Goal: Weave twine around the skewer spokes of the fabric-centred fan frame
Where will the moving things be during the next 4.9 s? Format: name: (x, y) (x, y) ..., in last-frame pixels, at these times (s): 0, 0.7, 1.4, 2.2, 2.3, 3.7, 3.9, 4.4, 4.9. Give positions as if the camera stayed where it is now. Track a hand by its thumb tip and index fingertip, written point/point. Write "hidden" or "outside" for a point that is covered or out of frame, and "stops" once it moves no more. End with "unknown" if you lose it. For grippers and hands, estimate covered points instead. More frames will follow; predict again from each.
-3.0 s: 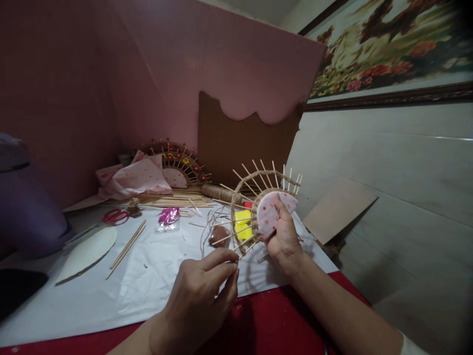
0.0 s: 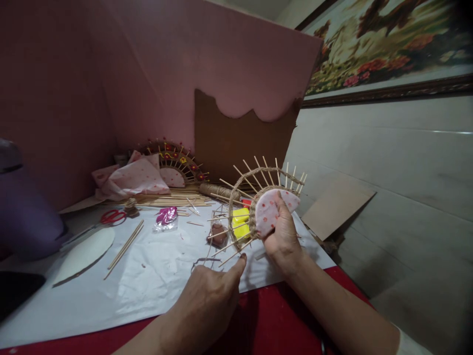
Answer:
skewer fan frame with pink fabric centre: (263, 204) (261, 207) (248, 215) (251, 214) stops
loose strand of jute twine: (207, 251) (209, 243) (215, 228) stops
left hand: (228, 279)/(245, 261) (227, 271)/(246, 258) (233, 250)/(231, 267) (230, 245)/(230, 255) (230, 245)/(229, 256) (231, 246)/(231, 257) (231, 246)/(232, 256) (232, 247)/(237, 257) (234, 249)/(237, 266)
right hand: (275, 194)/(263, 198) (274, 195)/(267, 200) (259, 200)/(251, 202) (262, 198)/(254, 202) (262, 198)/(255, 202) (264, 198)/(260, 200) (265, 198)/(261, 200) (265, 197)/(258, 200) (263, 198)/(256, 201)

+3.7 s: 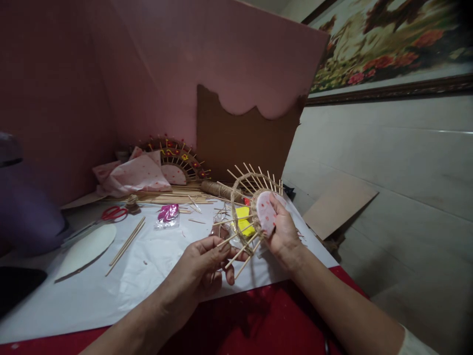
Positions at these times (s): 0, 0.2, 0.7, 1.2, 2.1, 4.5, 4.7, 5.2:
left hand: (234, 244)/(234, 255) (234, 244)/(235, 254) (235, 245)/(240, 256) (238, 247)/(240, 264) (239, 251)/(241, 267) (241, 255)/(237, 274) stops
right hand: (267, 196)/(262, 198) (268, 196)/(263, 198) (268, 195)/(261, 198) (266, 196)/(259, 199) (266, 196)/(257, 201) stops

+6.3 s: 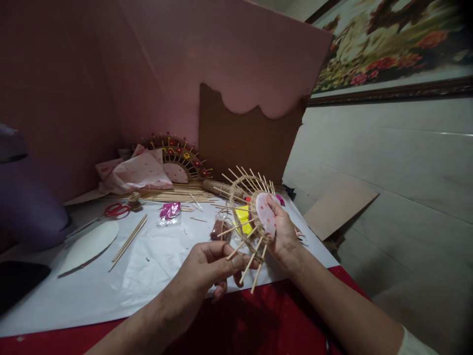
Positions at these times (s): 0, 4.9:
skewer fan frame with pink fabric centre: (256, 214) (251, 201)
left hand: (247, 256)/(241, 275) (230, 239)/(219, 249)
right hand: (265, 198)/(256, 204) (268, 186)/(259, 191)

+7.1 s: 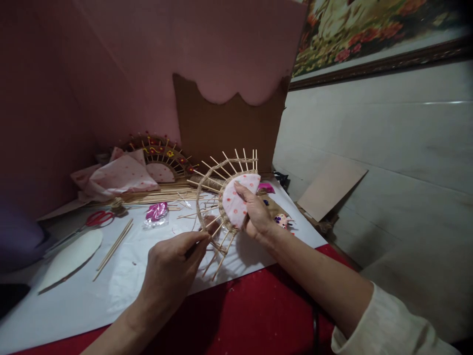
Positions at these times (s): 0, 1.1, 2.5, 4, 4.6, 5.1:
loose strand of jute twine: (202, 243) (194, 224) (206, 226) (202, 231) (196, 240) (196, 246)
left hand: (208, 240)/(210, 239) (205, 251)/(222, 241) (210, 236)/(209, 241) (210, 242)/(212, 237) (207, 231)/(207, 235) (213, 230)/(207, 237)

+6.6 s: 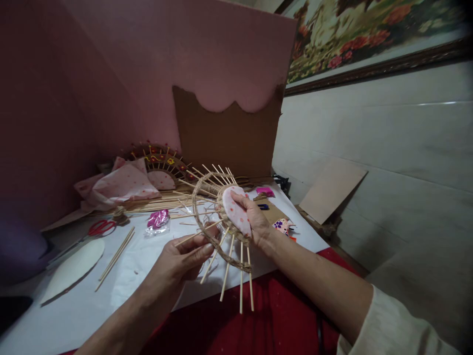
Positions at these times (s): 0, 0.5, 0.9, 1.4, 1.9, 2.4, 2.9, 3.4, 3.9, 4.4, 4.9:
skewer fan frame with pink fabric centre: (222, 213) (216, 207) (210, 200) (210, 197) (211, 197) (210, 200) (210, 201) (210, 200) (209, 199) (209, 200) (208, 203)
loose strand of jute twine: (202, 252) (197, 251) (200, 252) (200, 253) (201, 253) (198, 256) (197, 257) stops
left hand: (218, 245)/(218, 242) (208, 236)/(206, 244) (208, 237)/(204, 246) (211, 239)/(210, 247) (210, 239)/(213, 229) (215, 241)/(216, 229) (216, 241)/(217, 229) stops
right hand: (231, 195)/(226, 199) (237, 187)/(223, 190) (224, 203)/(209, 211) (220, 210)/(206, 213) (221, 210)/(206, 218) stops

